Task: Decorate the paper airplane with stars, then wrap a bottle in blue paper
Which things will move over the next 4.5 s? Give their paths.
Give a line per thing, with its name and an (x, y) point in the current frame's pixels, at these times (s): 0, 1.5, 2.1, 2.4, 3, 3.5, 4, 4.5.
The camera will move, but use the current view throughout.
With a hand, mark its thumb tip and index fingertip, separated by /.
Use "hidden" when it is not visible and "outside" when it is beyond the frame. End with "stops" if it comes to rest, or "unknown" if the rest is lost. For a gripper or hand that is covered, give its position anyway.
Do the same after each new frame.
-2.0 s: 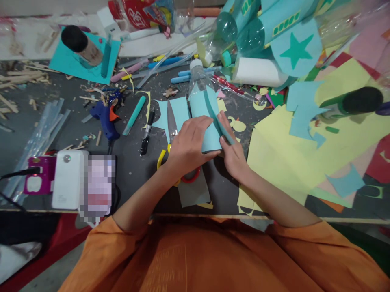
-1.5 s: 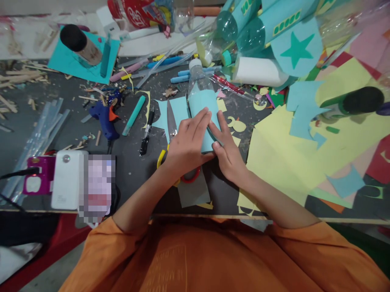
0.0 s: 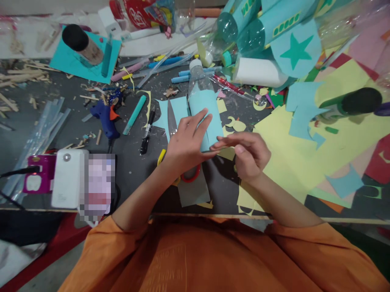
clear plastic bottle with light blue paper sleeve: (205, 107) (208, 154) (231, 121) (228, 125) (228, 132) (231, 129) (239, 122) (242, 113)
dark blue hot glue gun: (105, 114) (105, 114) (105, 114) (105, 114) (105, 114) (103, 109) (157, 102) (167, 127)
left hand: (221, 152)/(214, 117) (184, 162)/(207, 143) (227, 141)/(217, 116) (234, 146)/(214, 125) (194, 132)/(185, 115) (131, 115)/(101, 121) (164, 120)/(149, 122) (177, 139)/(167, 143)
right hand: (235, 147)/(228, 136) (228, 166)/(210, 141) (235, 136)/(213, 128) (231, 132)/(212, 129) (234, 125)/(219, 127) (240, 120)/(220, 122) (250, 112)/(230, 113) (252, 106)/(234, 110)

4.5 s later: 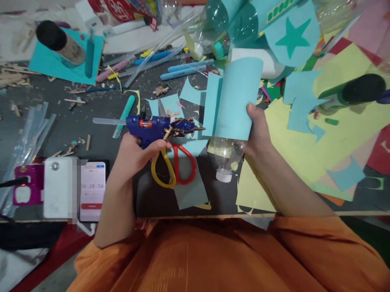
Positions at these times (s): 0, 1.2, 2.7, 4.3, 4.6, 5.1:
clear plastic bottle with light blue paper sleeve: (236, 109) (234, 110) (225, 124) hidden (232, 118) (231, 117)
dark blue hot glue gun: (155, 130) (164, 134) (159, 129) (133, 117) (147, 130) (161, 134)
left hand: (169, 142)/(160, 146) (172, 143)/(162, 143) (169, 138)/(161, 136) (148, 121)/(142, 132) (162, 137)/(148, 137) (171, 144)/(161, 139)
right hand: (246, 101)/(228, 106) (242, 104)/(226, 105) (232, 117)/(215, 115) unknown

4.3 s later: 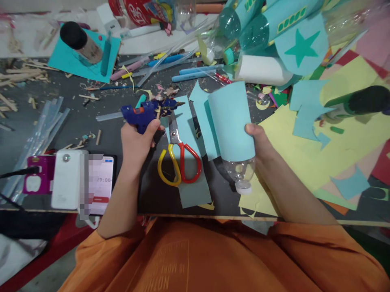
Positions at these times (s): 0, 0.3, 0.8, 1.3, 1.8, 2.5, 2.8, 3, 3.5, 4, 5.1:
clear plastic bottle with light blue paper sleeve: hidden (240, 120) (239, 119) (237, 123) (234, 129) (233, 132) (233, 133) (236, 130) (236, 129) (237, 119) (231, 115)
dark blue hot glue gun: (145, 114) (158, 128) (169, 132) (169, 129) (161, 124) (153, 118) (145, 114) (114, 103) (94, 113) (101, 120) (101, 120)
left hand: (158, 119)/(152, 130) (171, 135)/(157, 135) (178, 142)/(168, 138) (177, 140)/(164, 135) (171, 133)/(160, 137) (164, 126)/(155, 132) (159, 119)/(147, 128) (137, 112)/(114, 114) (101, 120)/(91, 124) (198, 131)/(199, 119) (200, 140)/(200, 122)

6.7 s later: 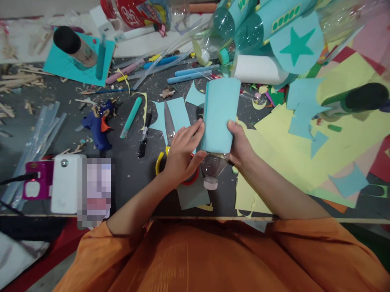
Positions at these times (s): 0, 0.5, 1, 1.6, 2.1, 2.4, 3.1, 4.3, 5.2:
clear plastic bottle with light blue paper sleeve: (219, 124) (216, 128) (216, 128) (215, 130) (212, 134) (210, 137) (209, 140) (223, 124) (218, 130)
left hand: (204, 158)/(210, 124) (183, 151)/(186, 115) (189, 157)/(191, 115) (200, 164)/(208, 129) (195, 164)/(189, 121) (178, 150)/(184, 111) (186, 151)/(190, 113) (210, 161)/(219, 129) (205, 160)/(212, 125)
right hand: (227, 118)/(212, 115) (223, 123)/(210, 120) (223, 123)/(207, 120) (222, 125)/(207, 117) (216, 130)/(204, 117) (213, 133)/(203, 121) (213, 136)/(202, 123) (233, 114)/(207, 118) (227, 119)/(207, 121)

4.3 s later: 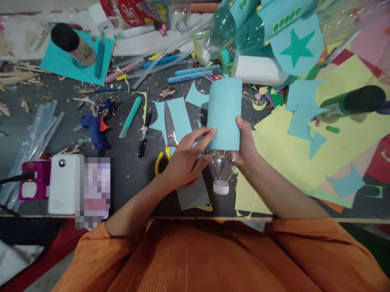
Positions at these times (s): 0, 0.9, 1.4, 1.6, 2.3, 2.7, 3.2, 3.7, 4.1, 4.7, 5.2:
clear plastic bottle with light blue paper sleeve: (224, 125) (219, 131) (211, 140) (216, 135) (237, 115) (235, 118) (234, 118) (238, 122) (238, 123) (226, 125) (221, 128)
left hand: (210, 162)/(220, 130) (205, 161)/(213, 125) (193, 149)/(195, 111) (201, 155)/(205, 117) (213, 168)/(226, 143) (211, 168)/(224, 139) (204, 165)/(211, 129) (201, 146)/(210, 134) (206, 149)/(212, 149) (200, 140)/(203, 133) (202, 151)/(212, 127)
right hand: (234, 115)/(207, 118) (228, 120)/(207, 121) (216, 134)/(200, 127) (223, 128)/(206, 120) (247, 109)/(227, 116) (246, 110)/(224, 117) (248, 108)/(222, 117) (252, 108)/(217, 113) (252, 109)/(216, 112) (243, 112)/(215, 124) (231, 120)/(209, 121)

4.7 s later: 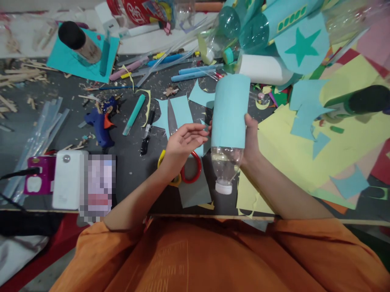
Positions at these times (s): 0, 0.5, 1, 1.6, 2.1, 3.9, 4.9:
clear plastic bottle with light blue paper sleeve: (229, 122) (223, 126) (214, 137) (237, 116) (226, 125) (227, 124) (214, 138)
left hand: (202, 138)/(205, 131) (204, 148)/(215, 124) (194, 141)/(204, 113) (208, 150)/(221, 140) (212, 149)/(203, 158) (206, 145)/(199, 155) (192, 138)/(203, 115)
right hand: (246, 110)/(218, 122) (234, 118)/(211, 119) (221, 129)/(201, 124) (254, 103)/(227, 116) (240, 111)/(213, 117) (240, 110)/(215, 115) (222, 129)/(203, 125)

